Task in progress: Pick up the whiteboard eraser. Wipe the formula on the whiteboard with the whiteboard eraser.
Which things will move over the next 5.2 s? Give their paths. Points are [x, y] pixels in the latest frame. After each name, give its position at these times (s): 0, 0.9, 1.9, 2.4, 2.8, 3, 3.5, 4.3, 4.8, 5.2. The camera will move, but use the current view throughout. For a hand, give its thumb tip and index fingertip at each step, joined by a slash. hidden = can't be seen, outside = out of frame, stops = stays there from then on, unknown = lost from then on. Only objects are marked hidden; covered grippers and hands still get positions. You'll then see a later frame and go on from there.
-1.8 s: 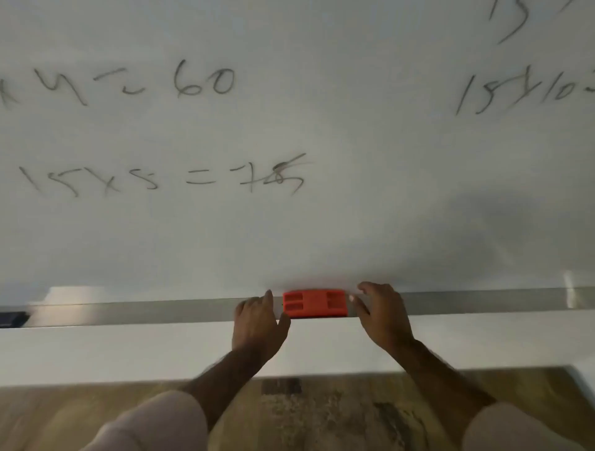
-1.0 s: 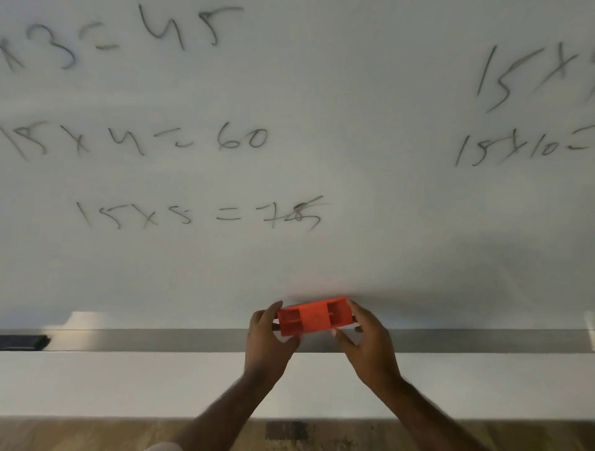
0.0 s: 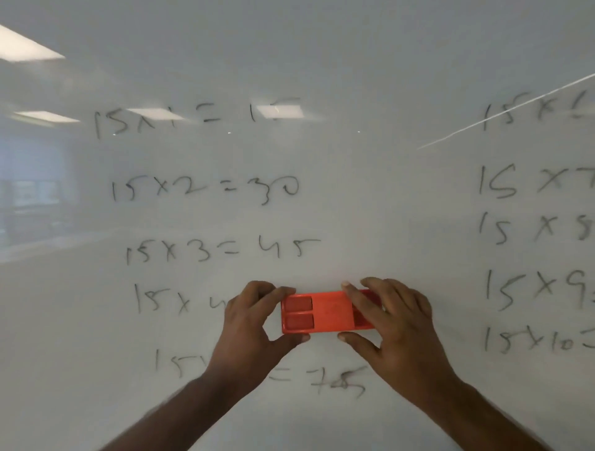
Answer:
red whiteboard eraser: [332, 312] [296, 127] [249, 136] [210, 128] [184, 91] [152, 148] [118, 133] [137, 184] [126, 212] [146, 161]
left hand: [305, 337]/[292, 290] [141, 174]/[127, 130] [105, 181]/[93, 147] [99, 171]/[84, 137] [103, 174]/[82, 136] [102, 174]/[80, 135] [102, 179]/[81, 141] [106, 190]/[81, 148] [88, 185]/[79, 151] [89, 191]/[77, 156]
right hand: [344, 331]/[349, 284] [298, 142]/[306, 99] [259, 153]/[261, 111] [219, 144]/[222, 102] [192, 110]/[199, 65] [161, 161]/[162, 121] [132, 152]/[133, 111] [154, 184]/[137, 147] [141, 218]/[129, 185] [156, 177]/[161, 138]

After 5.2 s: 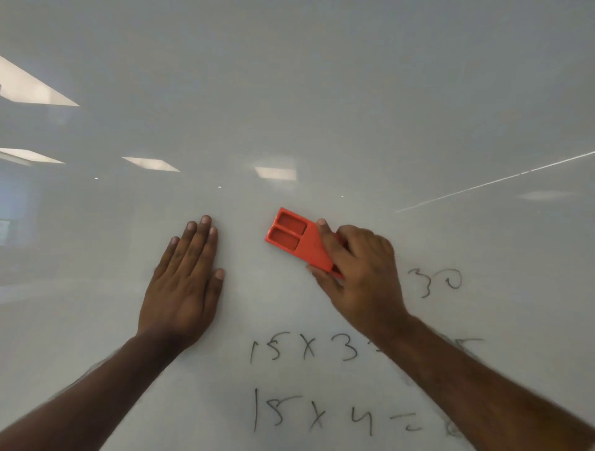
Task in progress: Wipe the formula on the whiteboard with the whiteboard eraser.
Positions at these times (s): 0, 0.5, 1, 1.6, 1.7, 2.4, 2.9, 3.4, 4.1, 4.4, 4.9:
red whiteboard eraser: [310, 243] [329, 289] [348, 303] [392, 306] [420, 260] [451, 262] [426, 350] [293, 423] outside [373, 336] [440, 376]
left hand: [215, 268]/[205, 227] [214, 291]/[200, 248] [215, 293]/[200, 250] [285, 256]/[270, 209] [297, 254]/[281, 208] [286, 268]/[269, 223] [256, 292]/[243, 245] [248, 295]/[235, 250] [236, 300]/[229, 259] [236, 307]/[225, 266] [234, 347]/[218, 302]
right hand: [315, 260]/[328, 220] [336, 295]/[342, 257] [358, 311]/[358, 270] [403, 314]/[405, 276] [426, 275]/[440, 236] [459, 281]/[473, 242] [445, 350]/[444, 311] [312, 422]/[298, 394] [336, 442]/[318, 420] [382, 349]/[393, 310] [453, 388]/[459, 348]

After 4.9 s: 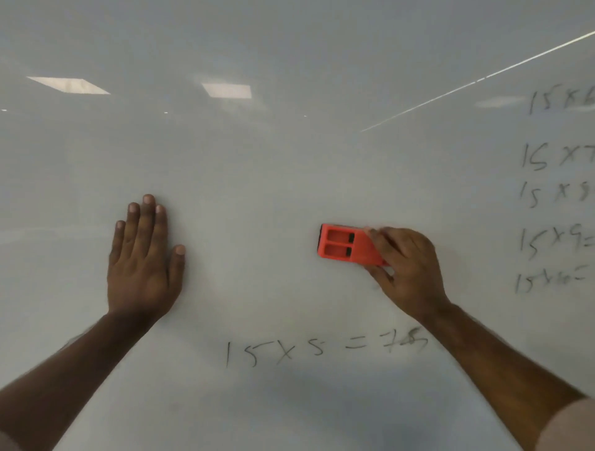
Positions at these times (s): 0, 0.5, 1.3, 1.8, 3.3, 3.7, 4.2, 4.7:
red whiteboard eraser: [360, 245] [379, 283] [417, 325] [405, 324] [348, 300] [410, 250] [570, 140] outside
left hand: [175, 244]/[149, 205] [178, 255]/[153, 217] [182, 258]/[156, 219] [182, 259]/[156, 220] [182, 266]/[161, 227] [276, 226]/[259, 182] [475, 133]/[456, 87] [518, 89]/[500, 43]
right hand: [369, 254]/[375, 221] [391, 289]/[387, 261] [401, 337]/[432, 325] [389, 338]/[419, 322] [359, 317]/[364, 281] [411, 271]/[434, 232] [564, 163]/outside [582, 94]/outside

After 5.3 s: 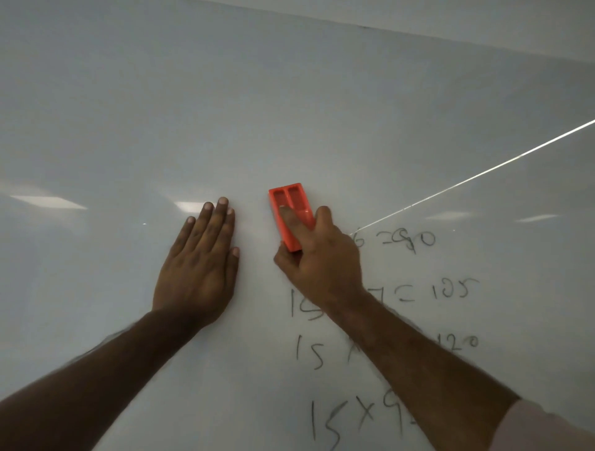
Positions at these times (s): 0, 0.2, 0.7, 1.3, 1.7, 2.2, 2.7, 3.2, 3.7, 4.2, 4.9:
red whiteboard eraser: [297, 226] [357, 216] [459, 234] [286, 278] [433, 269] [311, 280] [461, 263] [450, 291] [382, 329] [308, 317] [379, 320]
left hand: [233, 247]/[223, 209] [231, 248]/[222, 209] [234, 248]/[223, 210] [231, 251]/[221, 214] [231, 251]/[222, 214] [234, 256]/[221, 217] [234, 259]/[221, 220] [234, 265]/[220, 226] [232, 291]/[218, 250] [237, 310]/[222, 269] [235, 331]/[221, 290]
right hand: [283, 244]/[289, 204] [345, 231]/[352, 195] [442, 237]/[462, 211] [283, 310]/[280, 263] [416, 279]/[427, 249] [299, 309]/[300, 266] [447, 269]/[471, 245] [434, 296]/[455, 268] [378, 349]/[385, 308] [291, 342]/[302, 297] [350, 343]/[360, 304]

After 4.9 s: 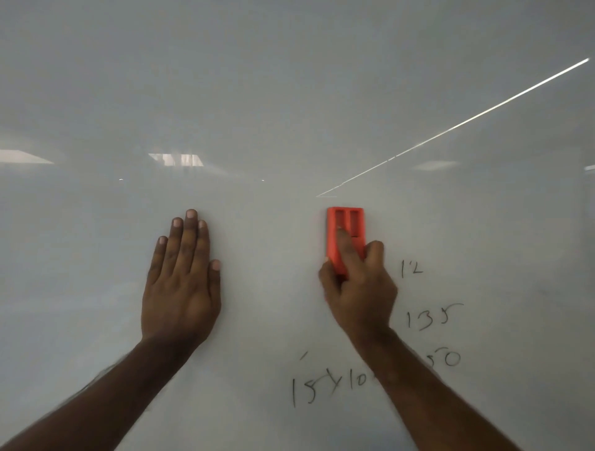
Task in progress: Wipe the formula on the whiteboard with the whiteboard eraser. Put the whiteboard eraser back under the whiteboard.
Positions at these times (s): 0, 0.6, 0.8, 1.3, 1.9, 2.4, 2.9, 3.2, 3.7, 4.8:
red whiteboard eraser: [347, 246] [419, 265] [416, 303] [290, 357] [275, 390] [447, 309] [388, 378] [331, 410] [380, 382] outside
left hand: [209, 261]/[192, 223] [208, 273]/[192, 234] [211, 274]/[192, 236] [217, 287]/[197, 247] [221, 300]/[205, 261] [224, 302]/[210, 261] [231, 300]/[218, 260] [229, 308]/[217, 267] [221, 378]/[213, 327] outside
right hand: [318, 268]/[330, 233] [409, 276]/[420, 251] [398, 308]/[413, 284] [280, 389]/[276, 346] [266, 424]/[260, 382] [437, 315]/[450, 292] [359, 396]/[371, 364] [335, 438]/[324, 401] [371, 399]/[378, 360] outside

